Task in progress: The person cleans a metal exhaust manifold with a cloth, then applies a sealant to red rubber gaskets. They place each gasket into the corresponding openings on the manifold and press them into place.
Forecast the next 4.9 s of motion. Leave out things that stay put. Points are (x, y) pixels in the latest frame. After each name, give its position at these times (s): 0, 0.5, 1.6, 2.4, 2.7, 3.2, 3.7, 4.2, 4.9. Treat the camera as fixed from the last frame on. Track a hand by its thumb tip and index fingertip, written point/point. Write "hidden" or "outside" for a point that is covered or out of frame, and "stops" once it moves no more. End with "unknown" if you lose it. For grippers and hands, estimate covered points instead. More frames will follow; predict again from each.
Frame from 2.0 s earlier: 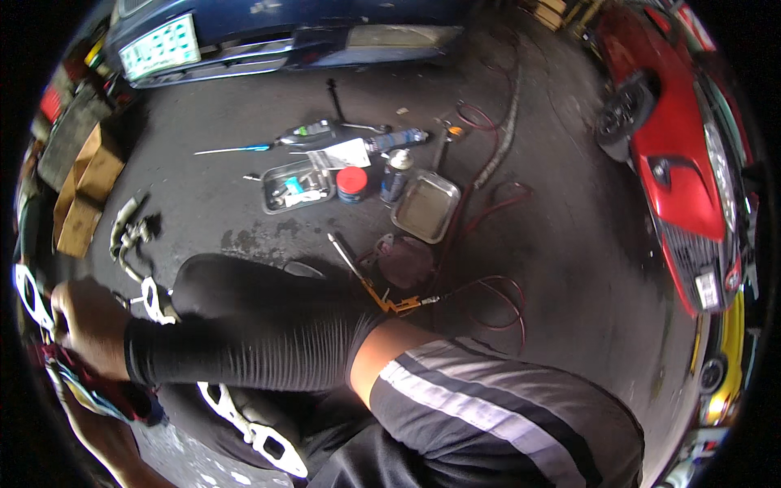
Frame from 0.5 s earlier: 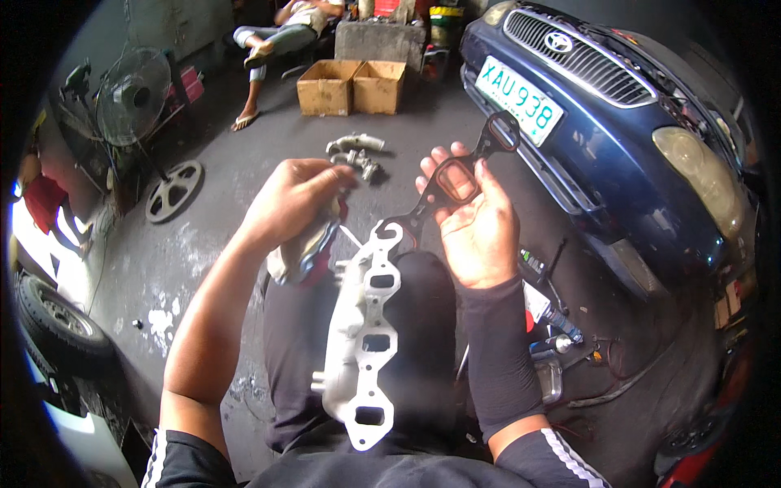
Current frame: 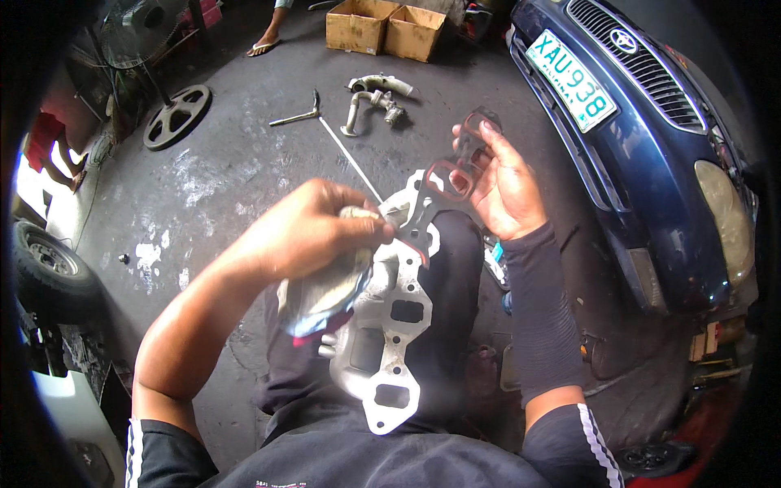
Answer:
long black gasket with red seals: (444, 185) (426, 228) (422, 237) stops
round stained multicolored cloth: (327, 288) (340, 335) (344, 340) (343, 343) (343, 343) (347, 345) stops
left hand: (386, 233)/(379, 235) (388, 276)/(382, 291) (384, 286)/(379, 299) (384, 290)/(378, 304) (385, 290)/(380, 305) (390, 294)/(384, 308) stops
right hand: (488, 130)/(466, 128) (443, 155)/(441, 160) (439, 167)/(440, 169) (436, 173)/(437, 173) (435, 172)/(436, 172) (434, 173)/(435, 172) (432, 175)/(434, 174) (433, 175)/(435, 174) (435, 171)/(443, 172)

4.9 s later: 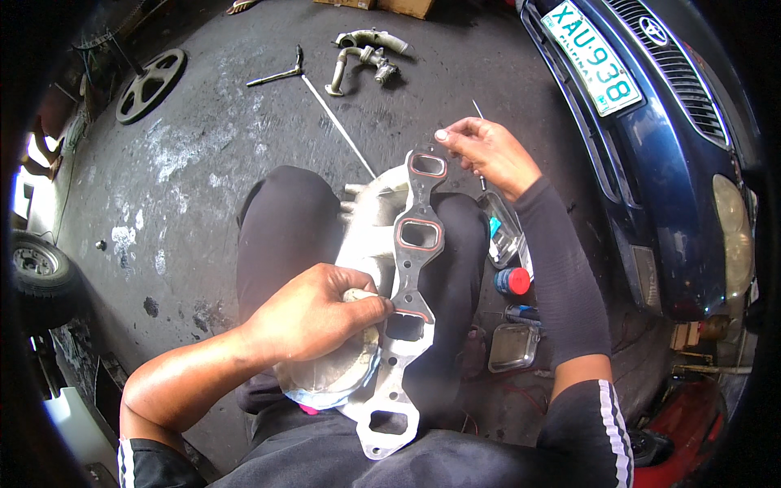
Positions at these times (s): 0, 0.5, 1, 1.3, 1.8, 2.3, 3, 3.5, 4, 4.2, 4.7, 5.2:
round stained multicolored cloth: (330, 366) (315, 313) (322, 289) (322, 292) (324, 293) (333, 296) (334, 298) (339, 299) (301, 268) (322, 256) stops
left hand: (383, 308)/(376, 313) (367, 258)/(352, 252) (394, 251)/(397, 216) (392, 251)/(395, 219) (387, 263)/(389, 230) (384, 311)/(386, 261) (375, 327)/(380, 271) (371, 326)/(371, 263) (311, 214)/(302, 163) (299, 224)/(294, 163) (248, 202)/(240, 151) (122, 176)/(138, 193)
right hand: (436, 146)/(445, 146) (442, 241)/(443, 220) (436, 249)/(441, 221) (437, 247)/(439, 222) (447, 283)/(426, 273) (458, 311)/(428, 307) (466, 320)/(434, 316) (463, 319)/(432, 312) (503, 256)/(503, 232) (503, 274)/(505, 264) (475, 315)/(478, 314) (467, 315)/(470, 312)

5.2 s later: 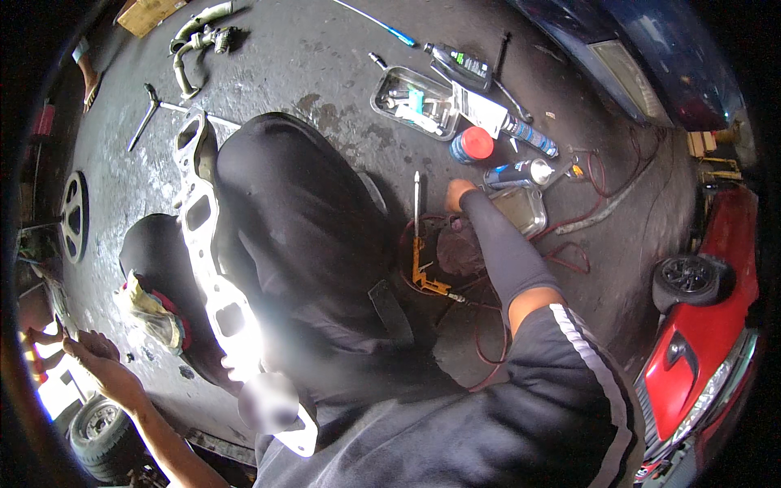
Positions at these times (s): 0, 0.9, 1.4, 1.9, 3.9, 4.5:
short black gasket with red seals: hidden (282, 108) (134, 197) (104, 229) (255, 338) (234, 367)
round stained multicolored cloth: (154, 315) (42, 230) (122, 325) (103, 351) (140, 320) (124, 327)
left hand: (68, 336)/(84, 333) (40, 194)/(53, 152) (104, 245)/(138, 192) (100, 297)/(125, 252) (131, 282)/(109, 257) (140, 299)/(162, 286)
right hand: (449, 204)/(452, 198) (349, 35)/(343, 30) (88, 157)/(107, 135) (63, 172)/(88, 140) (321, 388)/(306, 350) (297, 418)/(283, 389)

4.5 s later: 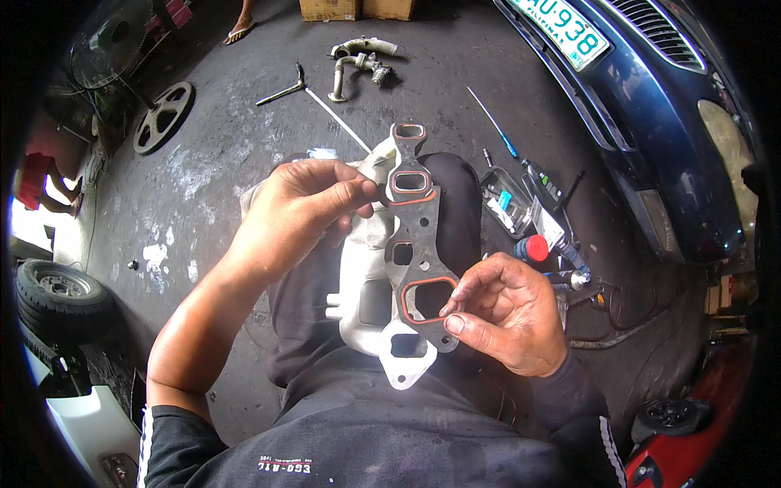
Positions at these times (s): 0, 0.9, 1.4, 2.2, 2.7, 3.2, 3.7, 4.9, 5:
short black gasket with red seals: (423, 268) (409, 313) (405, 323) (414, 318) (417, 319) (427, 317) (433, 279) (403, 319) (404, 320)
left hand: (366, 188)/(371, 197) (369, 238)/(368, 250) (398, 269)/(370, 273) (379, 266)/(372, 265) (377, 280)/(372, 261) (418, 281)/(430, 283) (410, 303)/(404, 300) (390, 332)/(377, 336) (390, 332)/(375, 337)
right hand: (451, 322)/(460, 292) (440, 357)/(434, 343) (434, 374)/(427, 358) (440, 360)/(434, 345) (447, 362)/(440, 348) (440, 349)/(439, 316) (461, 272)/(441, 273) (429, 267)/(438, 271) (428, 267)/(437, 272)

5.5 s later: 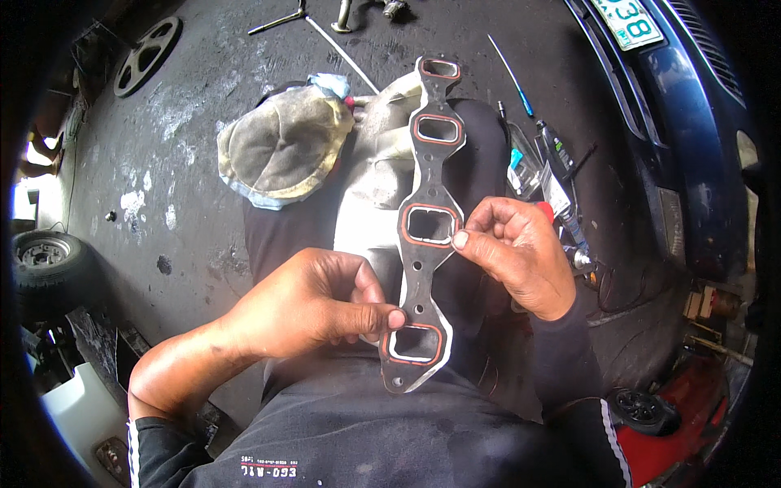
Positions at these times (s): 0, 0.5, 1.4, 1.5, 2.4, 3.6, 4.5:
left hand: (397, 321)/(373, 316) (399, 323)/(375, 317) (401, 307)/(382, 307) (397, 272)/(381, 276) (385, 212)/(383, 239) (388, 231)/(389, 238) (393, 250)/(390, 242)
right hand: (453, 241)/(462, 246) (438, 324)/(446, 317) (439, 299)/(449, 305) (449, 260)/(454, 280) (461, 213)/(442, 242) (457, 224)/(451, 255) (460, 226)/(450, 251)

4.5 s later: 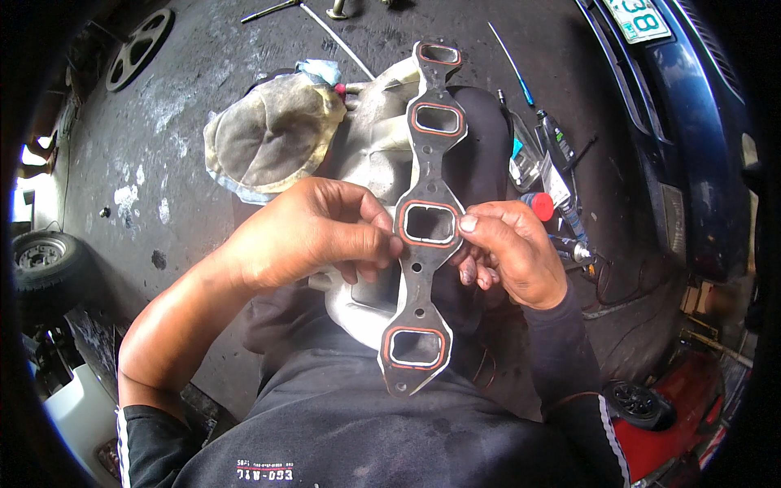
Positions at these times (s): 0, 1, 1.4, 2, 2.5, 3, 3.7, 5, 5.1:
short black gasket with red seals: (417, 307) (415, 311) (416, 310) (416, 310) (414, 305) (414, 305) (416, 281) (415, 332) (409, 313)
round stained multicolored cloth: (272, 133) (272, 133) (272, 133) (272, 133) (272, 133) (281, 189) (417, 319) (399, 306) (368, 304)
left hand: (388, 248)/(385, 239) (392, 331)/(387, 303) (401, 327)/(384, 308) (387, 378)/(391, 301) (282, 183)/(278, 123) (245, 173)/(236, 143) (413, 383)/(417, 368) (362, 379)/(400, 345) (337, 380)/(375, 340)
right hand: (460, 222)/(449, 247) (426, 329)/(439, 320) (422, 326)/(437, 321) (428, 371)/(429, 326) (492, 251)/(479, 246) (485, 298)/(478, 264) (431, 369)/(423, 314) (421, 370)/(421, 315) (421, 371)/(420, 315)

